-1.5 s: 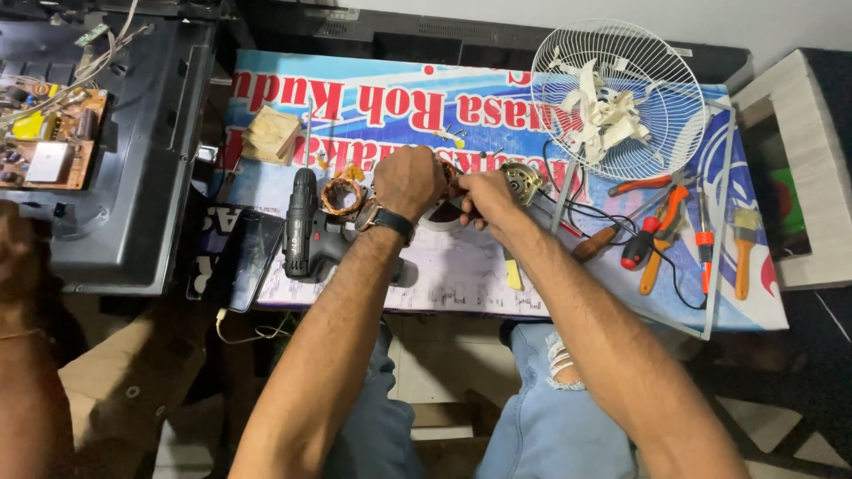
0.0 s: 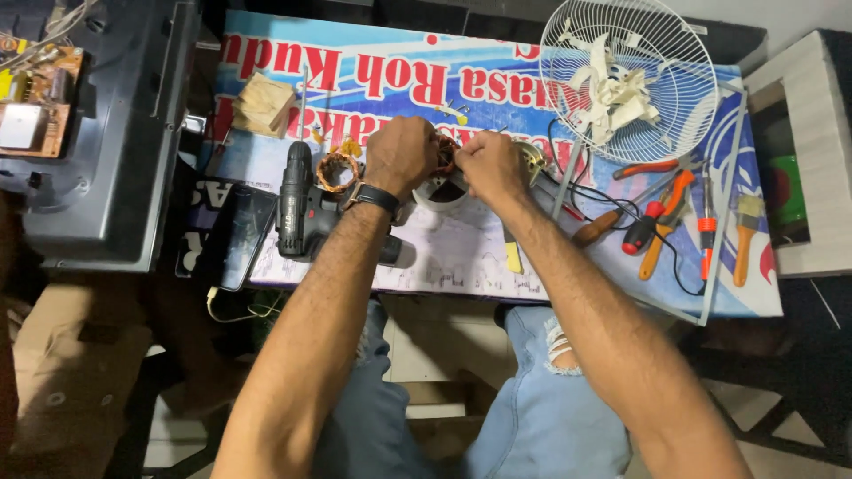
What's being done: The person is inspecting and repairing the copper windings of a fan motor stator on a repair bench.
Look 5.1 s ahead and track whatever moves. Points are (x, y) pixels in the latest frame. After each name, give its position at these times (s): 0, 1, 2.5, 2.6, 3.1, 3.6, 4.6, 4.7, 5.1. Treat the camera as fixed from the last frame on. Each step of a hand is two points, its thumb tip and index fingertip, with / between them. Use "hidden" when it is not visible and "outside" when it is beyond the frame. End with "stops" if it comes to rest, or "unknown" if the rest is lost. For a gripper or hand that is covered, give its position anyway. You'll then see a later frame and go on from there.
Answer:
left hand: (437, 147)/(434, 147) (432, 139)/(433, 142) (432, 141)/(432, 148) (433, 140)/(432, 149) (438, 145)/(438, 140) (446, 128)/(441, 145) (433, 137)/(432, 150) (433, 140)/(432, 155) (439, 148)/(432, 168)
right hand: (460, 159)/(461, 158) (454, 161)/(469, 165) (455, 154)/(461, 151) (453, 156)/(460, 151) (467, 145)/(474, 147) (474, 146)/(470, 142) (470, 169)/(474, 170) (468, 166)/(470, 165) (459, 162)/(459, 158)

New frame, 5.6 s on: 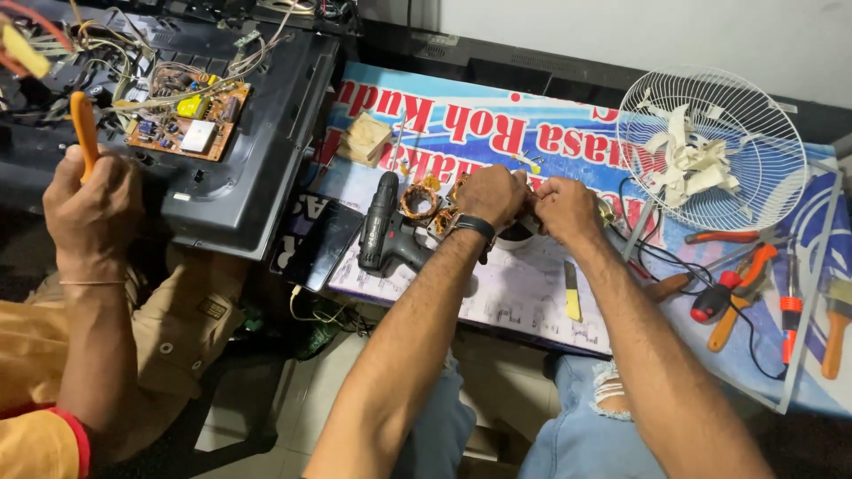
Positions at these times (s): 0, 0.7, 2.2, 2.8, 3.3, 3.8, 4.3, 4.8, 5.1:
left hand: (526, 176)/(508, 194) (520, 186)/(513, 196) (518, 192)/(510, 199) (512, 184)/(506, 189) (521, 169)/(518, 167) (527, 169)/(523, 170) (512, 203)/(508, 193) (504, 196)/(501, 190) (503, 193)/(498, 193)

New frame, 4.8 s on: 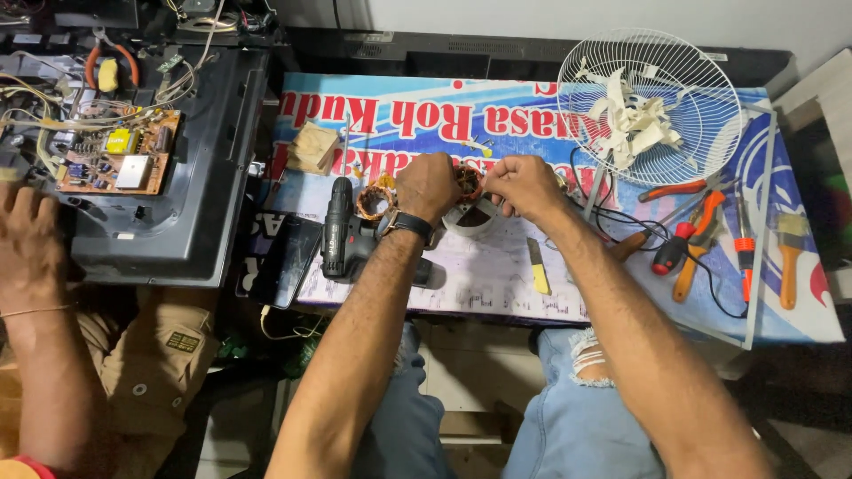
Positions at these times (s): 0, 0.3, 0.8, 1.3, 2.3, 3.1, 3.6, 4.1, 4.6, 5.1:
fan stator with reddish copper windings: (466, 182) (466, 182) (464, 185) (464, 190) (456, 196) (456, 199) (455, 196) (472, 190) stops
left hand: (451, 184)/(449, 179) (451, 182)/(447, 182) (460, 178)/(458, 178) (466, 170)/(469, 169) (463, 172)/(461, 186) (458, 165)/(447, 190) (461, 155)/(439, 182) (472, 179)/(470, 181) (455, 165)/(453, 172) (456, 176)/(453, 184)
right hand: (483, 185)/(487, 184) (483, 188)/(485, 187) (473, 172)/(471, 172) (461, 165)/(464, 164) (459, 179)/(461, 174) (467, 178)/(463, 175) (463, 170)/(462, 170) (485, 169)/(488, 168) (485, 159)/(488, 161) (488, 171)/(491, 169)

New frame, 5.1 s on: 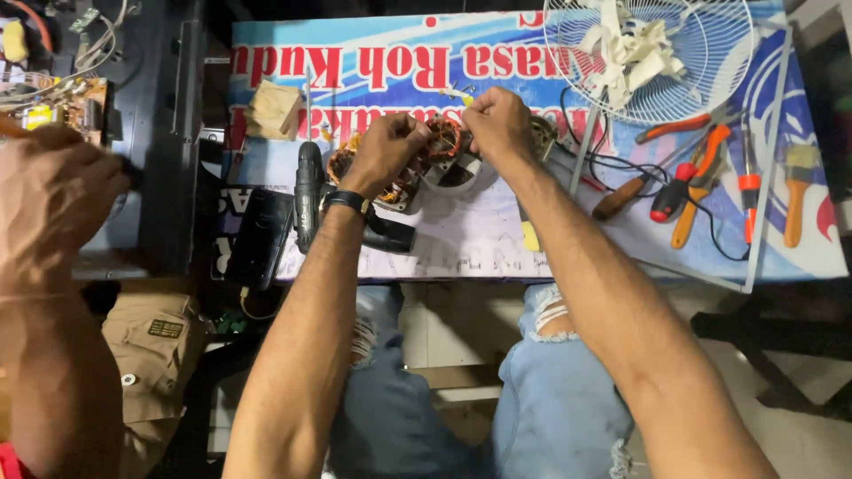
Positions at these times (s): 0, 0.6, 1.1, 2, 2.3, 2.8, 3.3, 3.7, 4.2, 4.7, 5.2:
left hand: (427, 131)/(424, 140) (447, 133)/(442, 139) (443, 124)/(442, 130) (423, 108)/(435, 129) (421, 104)/(438, 129) (429, 119)/(433, 118) (427, 117)/(414, 101) (439, 133)/(437, 125) (430, 129)/(431, 132) (430, 111)/(427, 115) (416, 107)/(418, 115)
right hand: (464, 121)/(467, 119) (444, 109)/(443, 104) (439, 122)/(443, 116) (444, 120)/(449, 121) (439, 139)/(441, 135) (452, 150)/(458, 148) (454, 154)/(459, 157) (461, 115)/(463, 115) (446, 122)/(441, 117) (438, 147)/(438, 120) (436, 136)/(432, 120)

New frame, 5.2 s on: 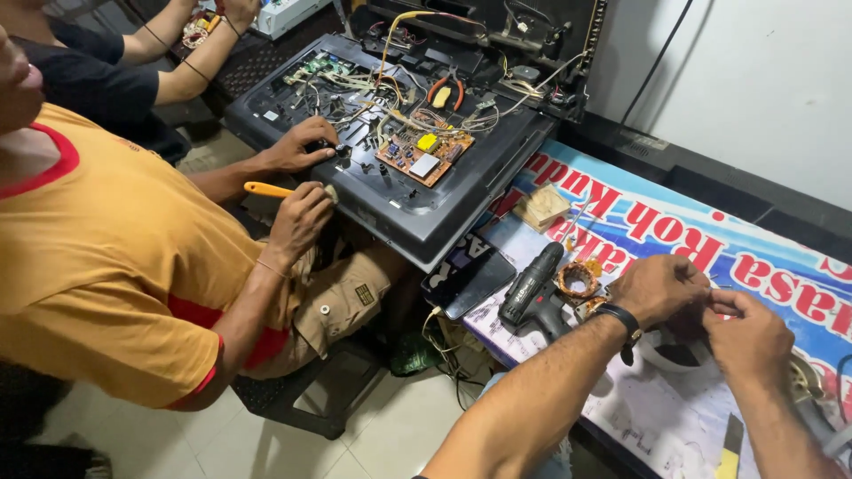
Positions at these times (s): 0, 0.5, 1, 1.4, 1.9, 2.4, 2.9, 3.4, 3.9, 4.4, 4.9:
fan stator with reddish copper windings: (688, 321) (695, 316) (697, 314) (697, 315) (697, 315) (705, 328) (700, 325) (698, 318) (689, 315) (698, 316) (702, 323)
left hand: (710, 280)/(701, 286) (708, 295)/(711, 284) (690, 297)/(709, 289) (699, 297)/(701, 288) (674, 311)/(674, 311) (706, 329)/(715, 330) (708, 316)/(712, 318) (699, 311)/(709, 308) (667, 293)/(677, 297) (700, 305)/(698, 288) (713, 310)/(708, 302)
right hand: (705, 311)/(708, 297) (724, 303)/(729, 302) (728, 296)/(727, 296) (721, 303)/(719, 301) (740, 310)/(737, 309) (727, 304)/(727, 299) (714, 310)/(717, 307) (737, 326)/(733, 323) (744, 336)/(737, 334) (753, 333)/(749, 336) (771, 335)/(772, 340)

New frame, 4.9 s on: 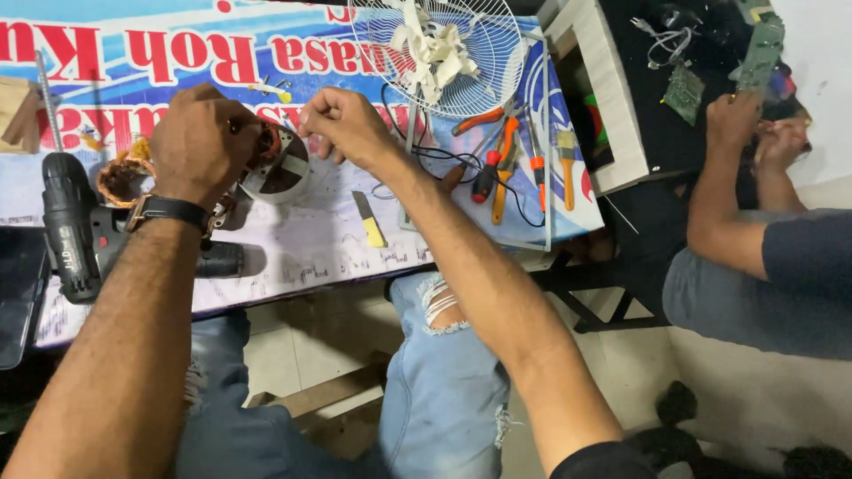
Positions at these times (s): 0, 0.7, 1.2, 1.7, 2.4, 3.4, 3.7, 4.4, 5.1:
yellow-handled cutter blade: (369, 220) (369, 220) (369, 220) (369, 220) (366, 217) (281, 138) (276, 139) (278, 145) (307, 119)
fan stator with reddish copper windings: (264, 144) (255, 144) (249, 145) (243, 145) (265, 141) (253, 150) (252, 152) (251, 152) (246, 144)
left hand: (258, 124)/(251, 119) (248, 127)/(241, 123) (237, 129)/(241, 131) (219, 133)/(225, 133) (267, 124)/(268, 118) (247, 111)/(236, 113) (241, 107)/(237, 115) (233, 108)/(230, 116) (205, 103)/(206, 109)
right hand: (303, 119)/(307, 122) (407, 131)/(405, 121) (416, 159)/(419, 161) (384, 212)/(390, 214) (374, 237)/(376, 231) (286, 148)/(279, 139) (284, 147)/(270, 122) (283, 152)/(269, 135) (318, 134)/(308, 113)

